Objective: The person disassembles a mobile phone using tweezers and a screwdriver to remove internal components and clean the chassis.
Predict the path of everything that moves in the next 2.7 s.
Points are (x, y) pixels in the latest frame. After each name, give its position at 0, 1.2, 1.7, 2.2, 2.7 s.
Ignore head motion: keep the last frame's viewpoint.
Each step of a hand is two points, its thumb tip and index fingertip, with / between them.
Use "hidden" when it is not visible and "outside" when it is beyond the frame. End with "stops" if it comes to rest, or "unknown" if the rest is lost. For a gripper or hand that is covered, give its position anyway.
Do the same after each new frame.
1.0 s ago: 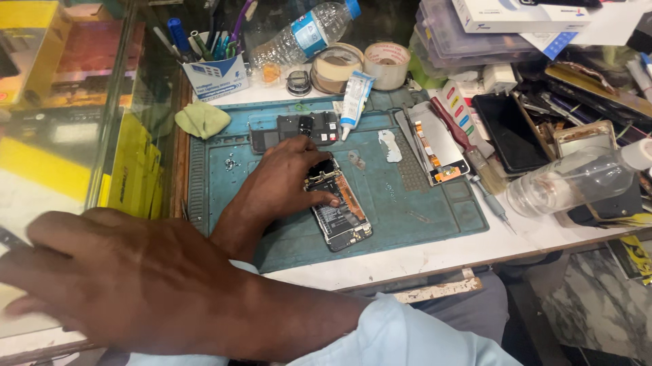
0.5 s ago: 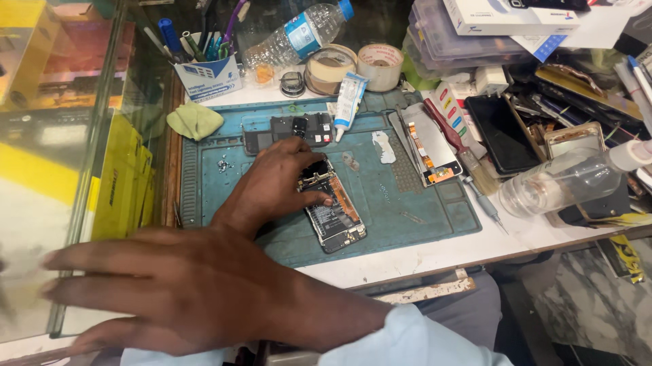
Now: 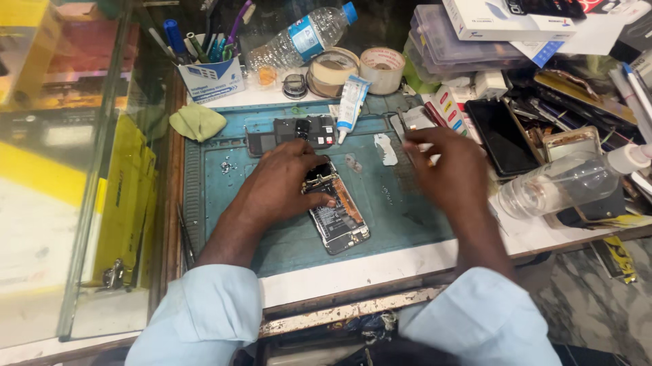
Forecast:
slim silver metal tweezers: (404, 142) (442, 172) (376, 183) (357, 190) (366, 185)
left hand: (327, 207)/(325, 162) (331, 207)/(325, 158) (336, 214)/(331, 161) stops
right hand: (406, 144)/(407, 133) (444, 163)/(444, 155) (389, 212)/(376, 214) (364, 217)/(371, 216) (373, 221)/(381, 219)

